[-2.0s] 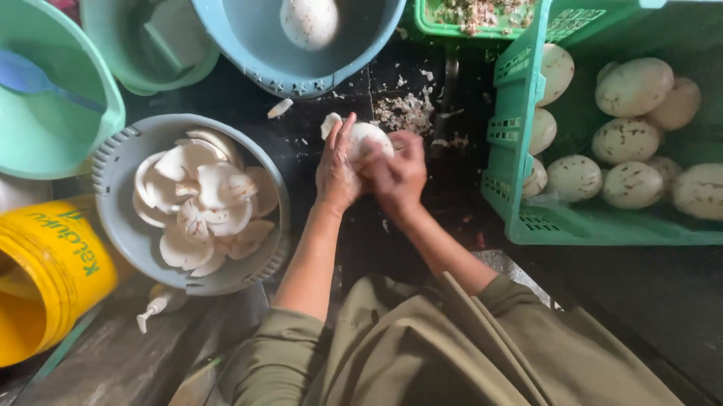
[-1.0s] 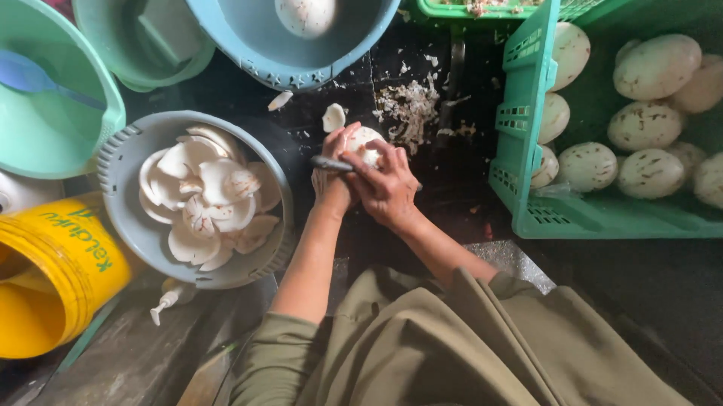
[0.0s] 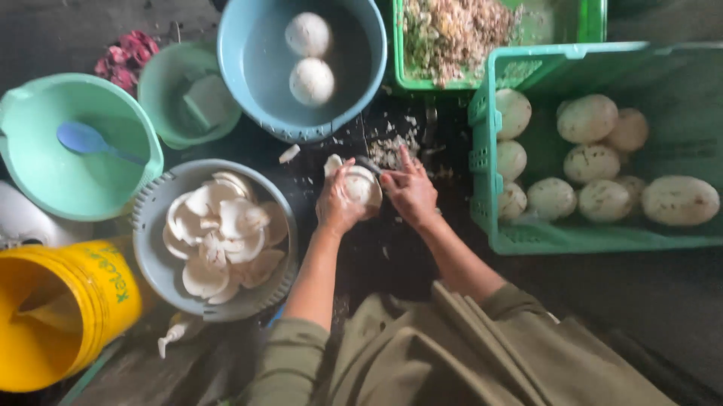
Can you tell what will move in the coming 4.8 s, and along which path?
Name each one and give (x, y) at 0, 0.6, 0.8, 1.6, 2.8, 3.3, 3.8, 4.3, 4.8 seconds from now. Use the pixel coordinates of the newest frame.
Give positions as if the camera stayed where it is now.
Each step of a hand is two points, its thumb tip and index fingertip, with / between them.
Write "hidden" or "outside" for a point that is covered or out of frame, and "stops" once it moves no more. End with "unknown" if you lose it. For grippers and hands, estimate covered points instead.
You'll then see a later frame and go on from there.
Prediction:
peeled white coconut: (360, 188) (300, 99) (297, 95) (320, 92) stops
dark metal peeler: (372, 167) (514, 193) (512, 199) (415, 195) hidden hidden hidden hidden hidden
left hand: (378, 214)/(353, 159) (324, 119)/(278, 78) (307, 119)/(288, 79) (367, 223)/(305, 195) (369, 221)/(312, 198) (365, 207)/(311, 199) (369, 224)/(311, 199) (368, 217)/(309, 198) (366, 223)/(311, 196)
right hand: (385, 177)/(383, 173) (520, 205)/(528, 200) (518, 210)/(529, 200) (418, 214)/(414, 206) (377, 177)/(398, 143) (390, 174)/(383, 166) unknown

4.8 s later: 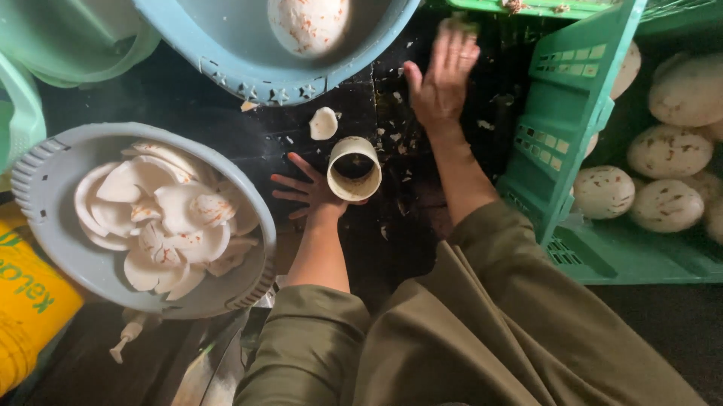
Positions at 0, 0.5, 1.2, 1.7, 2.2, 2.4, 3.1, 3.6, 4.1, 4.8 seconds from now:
brown-speckled white coconut: (602, 192) (602, 192) (602, 192) (602, 192) (602, 192) (602, 192) (602, 192) (602, 192) (600, 198) (663, 234)
dark metal peeler: hidden hidden hidden hidden hidden hidden hidden (656, 271) outside (710, 222)
left hand: (361, 195)/(289, 158) (365, 200)/(288, 159) (366, 199)/(287, 160) (358, 188)/(289, 158) (370, 208)/(290, 164) (368, 205)/(290, 165) (298, 180)/(294, 161) (381, 180)/(362, 161) (585, 204)/(608, 176) (654, 241)/(659, 183)
right hand: (401, 68)/(443, 29) (438, 147)/(430, 143) outside (336, 14)/outside (403, 214)/(393, 176) (429, 189)/(446, 168) (426, 193)/(419, 193) (634, 290)/(668, 241) (703, 239)/outside (685, 228)/(715, 232)

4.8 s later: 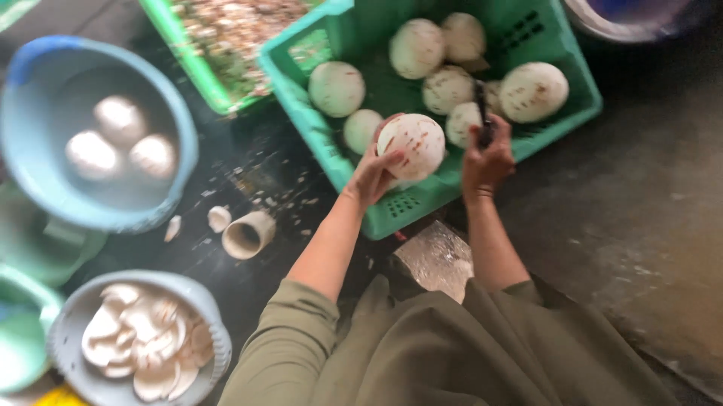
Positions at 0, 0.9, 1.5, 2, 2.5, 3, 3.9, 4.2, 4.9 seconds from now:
brown-speckled white coconut: (410, 147) (252, 244) (254, 235) (246, 241) (253, 234) (260, 241) (249, 237) (256, 226) (249, 233)
dark metal peeler: (482, 113) (317, 144) (240, 215) (229, 226) (253, 220) (269, 188) (249, 212) (238, 238) (260, 193)
left hand: (405, 155)/(396, 117) (281, 251)/(240, 224) (270, 240)/(241, 223) (247, 237)/(225, 225) (266, 244)/(244, 214) (278, 255)/(247, 217) (280, 252)/(233, 220) (273, 239)/(246, 212) (274, 241)/(225, 214)
right hand: (474, 128)/(491, 117) (320, 182)/(319, 178) (258, 230)/(251, 219) (252, 228)/(249, 221) (269, 220)/(266, 213) (278, 200)/(285, 195) (264, 225)/(259, 215) (260, 234)/(252, 224) (268, 213)/(267, 206)

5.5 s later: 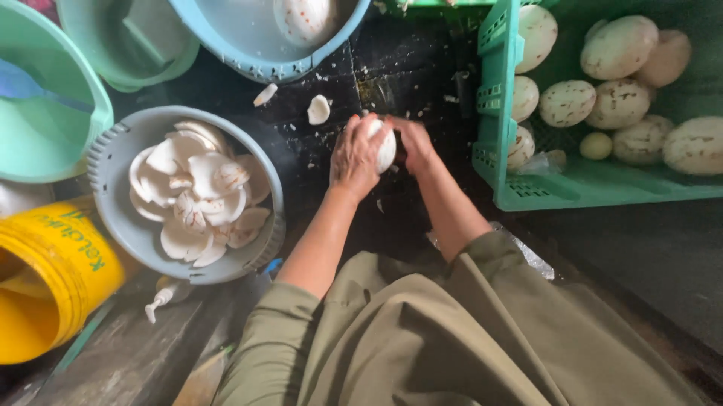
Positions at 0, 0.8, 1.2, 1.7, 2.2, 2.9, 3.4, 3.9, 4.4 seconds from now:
dark metal peeler: (400, 108) (406, 106) (402, 111) (389, 103) (374, 115) (420, 114) (392, 109) (386, 97) (405, 116)
left hand: (381, 180)/(385, 123) (391, 162)/(367, 112) (377, 169)/(383, 124) (390, 173)/(372, 116) (381, 154)/(370, 124) (385, 177)/(371, 126) (375, 149)/(374, 117) (393, 168)/(380, 119) (386, 170)/(390, 130)
right hand: (388, 127)/(383, 126) (402, 127)/(401, 121) (400, 115)/(399, 111) (394, 130)/(393, 120) (382, 133)/(381, 121) (417, 122)/(411, 120) (399, 126)/(396, 117) (387, 116)/(386, 111) (408, 128)/(409, 125)

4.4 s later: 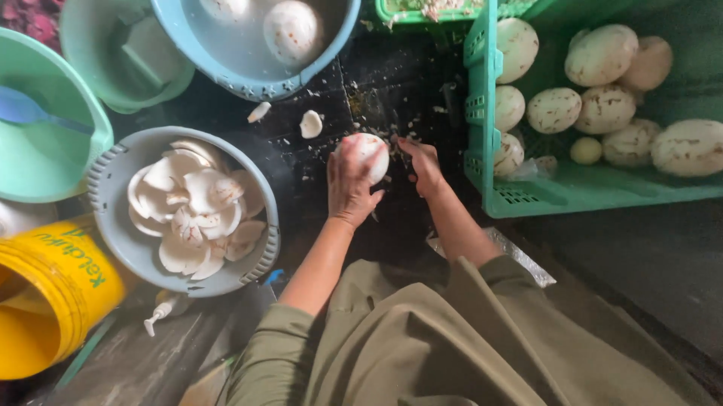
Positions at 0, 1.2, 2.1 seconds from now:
dark metal peeler: (394, 131) (391, 121) (384, 145)
left hand: (377, 183)/(378, 145) (382, 182)/(372, 137) (372, 190)/(350, 128)
right hand: (397, 142)/(399, 139) (393, 129)/(396, 128) (391, 154)/(382, 149)

